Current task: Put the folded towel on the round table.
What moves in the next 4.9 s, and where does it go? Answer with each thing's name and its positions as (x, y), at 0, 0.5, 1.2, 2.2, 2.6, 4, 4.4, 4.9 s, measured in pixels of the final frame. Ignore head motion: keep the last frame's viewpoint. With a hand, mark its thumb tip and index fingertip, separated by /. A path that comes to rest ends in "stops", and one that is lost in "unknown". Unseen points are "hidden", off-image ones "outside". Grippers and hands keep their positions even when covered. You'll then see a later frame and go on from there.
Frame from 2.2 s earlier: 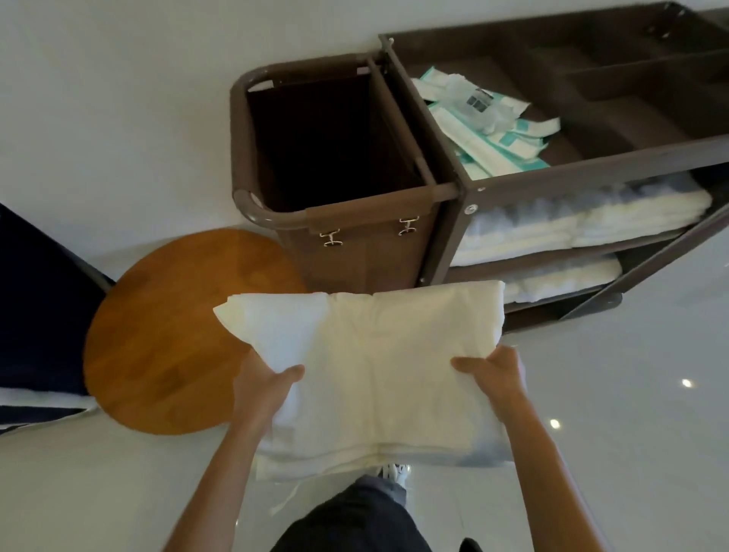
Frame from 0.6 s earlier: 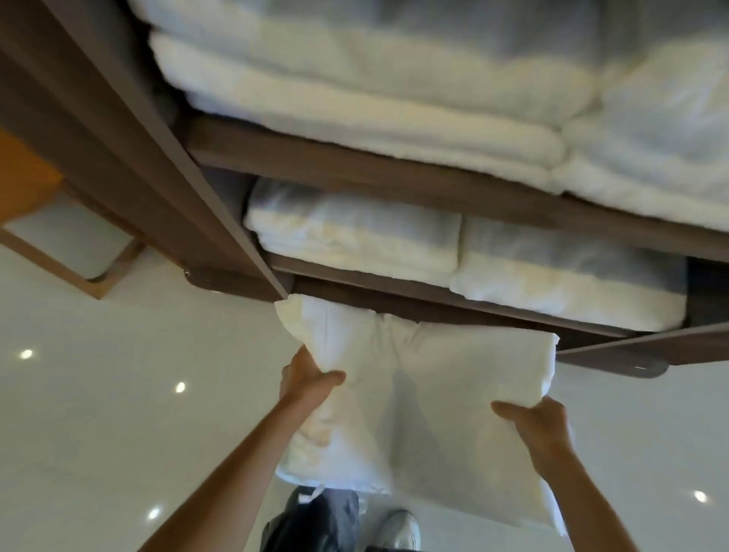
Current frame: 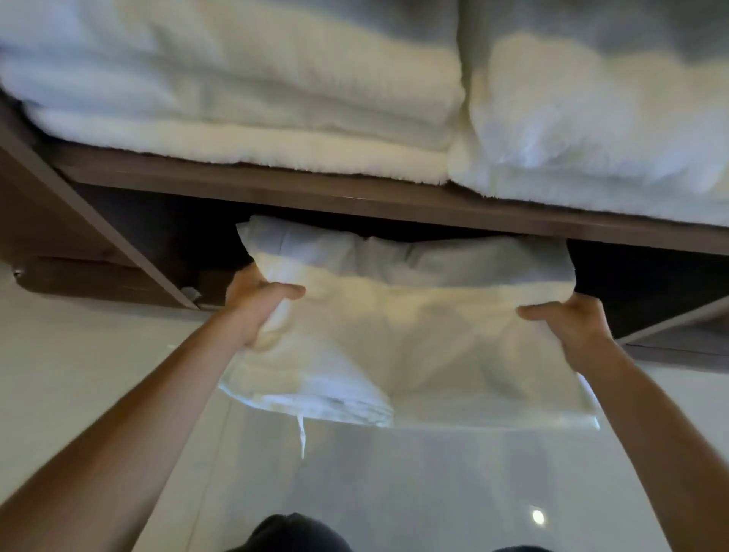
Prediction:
folded white linen: (410, 324) (395, 279) (389, 265) (379, 270) (337, 229) (337, 229) (337, 229) hidden
left hand: (307, 290)/(282, 282) (303, 240)/(273, 229) (271, 238)/(247, 225) (261, 290)/(245, 265) (213, 338)/(210, 313) unknown
right hand: (514, 315)/(527, 306) (503, 259)/(522, 247) (512, 267)/(527, 268) (499, 305)/(530, 292) (506, 332)/(532, 306) unknown

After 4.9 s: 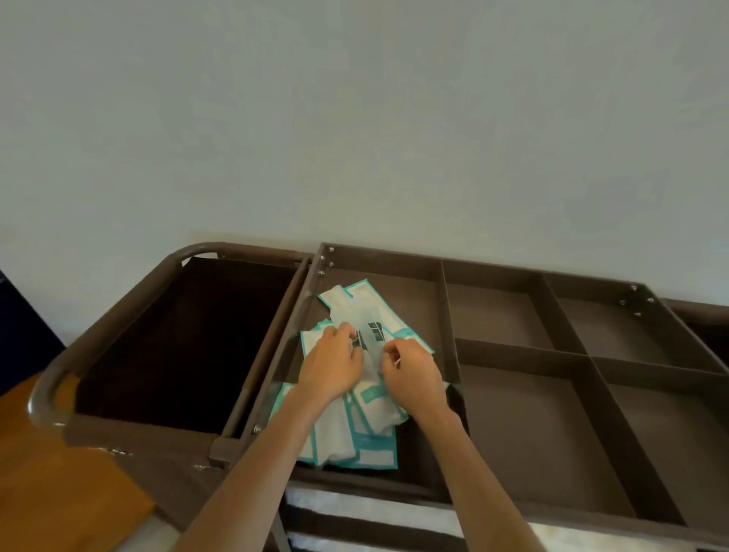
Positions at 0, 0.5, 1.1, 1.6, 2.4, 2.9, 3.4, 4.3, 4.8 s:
pair of frosted toiletry pouches: (367, 335) (373, 346) (375, 349) (447, 344) (518, 305) (497, 305) (503, 301) (495, 311) (495, 311)
bunch of narrow teal-edged packets: (367, 387) (367, 387) (367, 387) (367, 387) (367, 387) (367, 387) (367, 387) (374, 339) (376, 330)
left hand: (360, 345)/(356, 336) (356, 350)/(356, 339) (357, 347)/(355, 350) (431, 331)/(431, 331) (511, 297)/(501, 284) (500, 305)/(489, 295) (503, 287)/(493, 280) (362, 317)/(358, 302) (360, 315)/(352, 297)
right hand: (386, 354)/(383, 351) (388, 352)/(397, 368) (389, 353)/(394, 360) (461, 343)/(465, 354) (533, 302)/(535, 309) (506, 308)/(510, 306) (507, 298)/(514, 295) (380, 331)/(381, 313) (397, 323)/(401, 312)

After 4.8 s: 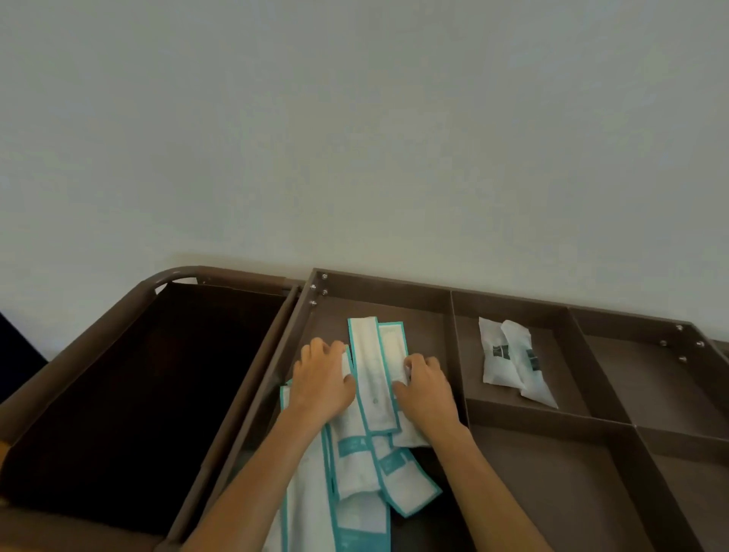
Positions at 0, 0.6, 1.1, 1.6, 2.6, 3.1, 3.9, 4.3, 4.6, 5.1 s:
bunch of narrow teal-edged packets: (369, 393) (367, 390) (361, 388) (362, 392) (346, 387) (349, 383) (356, 376) (411, 362) (540, 353) (657, 375)
left hand: (353, 364)/(344, 340) (345, 378)/(335, 352) (350, 385)/(330, 357) (325, 424)/(314, 387) (350, 374)/(314, 351) (351, 371)/(332, 367) (342, 357)/(327, 348) (394, 343)/(389, 324) (527, 331)/(512, 313) (641, 371)/(621, 344)
right hand: (396, 374)/(402, 359) (400, 386)/(410, 378) (367, 368)/(379, 360) (377, 370)/(390, 367) (347, 375)/(360, 360) (353, 369)/(366, 358) (365, 361)/(376, 352) (426, 354)/(437, 336) (558, 346)/(556, 330) (672, 368)/(672, 359)

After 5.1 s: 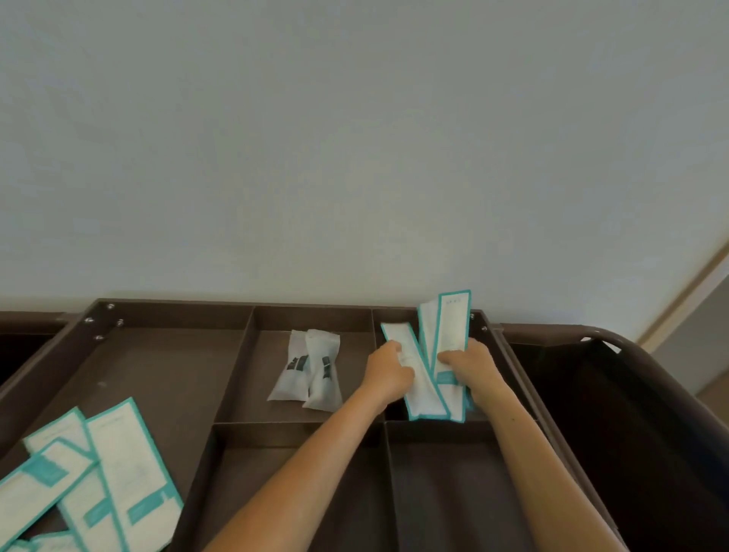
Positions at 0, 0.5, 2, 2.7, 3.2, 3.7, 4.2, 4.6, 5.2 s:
left hand: (405, 364)/(399, 340) (416, 396)/(415, 373) (431, 384)/(429, 359) (433, 373)/(423, 354) (426, 381)/(422, 358) (293, 366)/(296, 347) (98, 443)/(97, 413) (57, 472)/(58, 434) (78, 445)/(79, 427)
right hand: (439, 356)/(446, 347) (459, 366)/(468, 356) (451, 389)/(443, 358) (450, 390)/(439, 360) (441, 369)/(433, 348) (328, 357)/(327, 349) (112, 450)/(128, 413) (119, 468)/(145, 436) (97, 472)/(129, 442)

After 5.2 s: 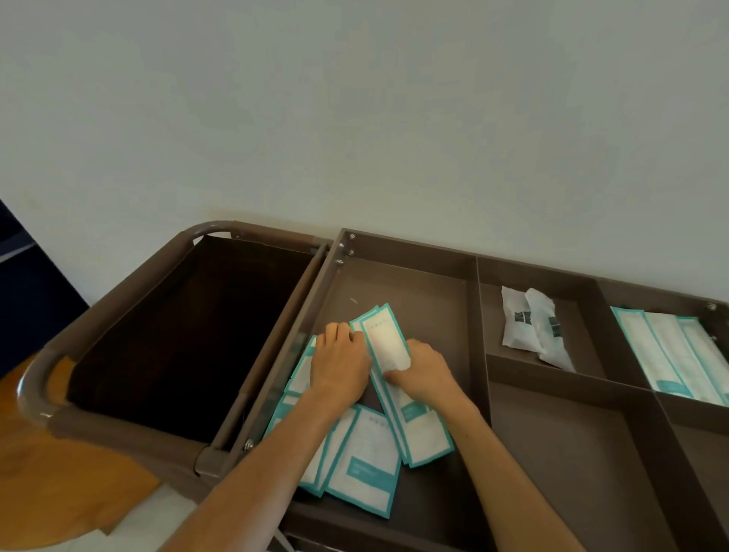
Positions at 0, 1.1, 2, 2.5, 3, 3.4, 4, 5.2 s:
pair of long flat teal-edged packets: (396, 385) (481, 357) (575, 487) (573, 487) (569, 481) stops
stack of small teal-edged sachets: (339, 450) (339, 450) (339, 450) (339, 450) (339, 450) (350, 447) (373, 414) (374, 424)
left hand: (368, 346)/(360, 332) (442, 346)/(455, 324) (557, 469)/(540, 431) (560, 491)/(545, 425) (443, 364)/(439, 348) (343, 402)/(340, 374) (356, 363)/(350, 348) (349, 404)/(334, 358)
right hand: (386, 370)/(397, 353) (491, 335)/(503, 322) (584, 473)/(595, 432) (565, 466)/(561, 426) (473, 382)/(462, 373) (373, 464)/(369, 395) (437, 356)/(426, 334) (417, 389)/(406, 350)

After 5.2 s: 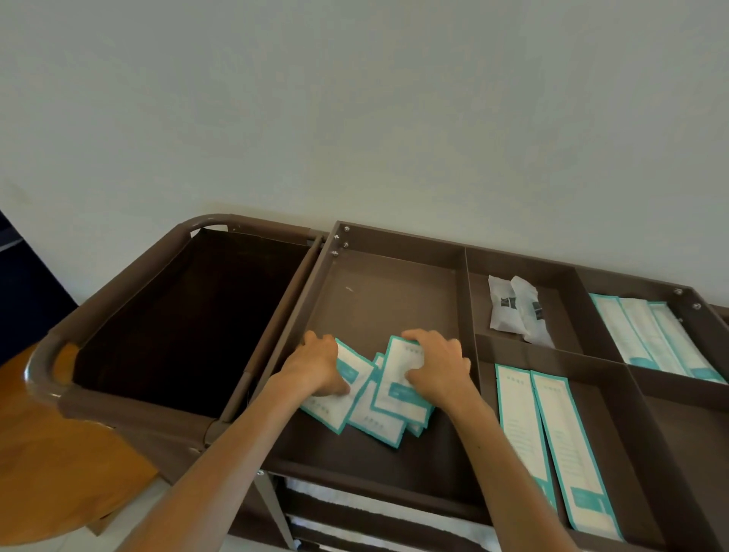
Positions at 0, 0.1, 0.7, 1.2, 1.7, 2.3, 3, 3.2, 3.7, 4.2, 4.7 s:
stack of small teal-edged sachets: (374, 393) (375, 387) (384, 385) (383, 379) (386, 373) (392, 362) (481, 336) (534, 332) (691, 420) (671, 452) (693, 456)
left hand: (347, 382)/(331, 341) (350, 376)/(334, 340) (370, 362)/(353, 342) (377, 362)/(367, 343) (378, 353)/(372, 329) (388, 345)/(378, 310) (461, 324)/(463, 290) (510, 329)/(517, 290) (703, 410)/(682, 374) (696, 449)/(692, 427) (728, 462)/(702, 423)
right hand: (411, 366)/(400, 330) (408, 362)/(399, 332) (392, 382)/(403, 345) (397, 376)/(413, 331) (390, 373)/(420, 330) (397, 366)/(423, 323) (487, 331)/(506, 309) (549, 333)/(568, 310) (725, 414)/outside (715, 464)/(690, 418) outside/(712, 423)

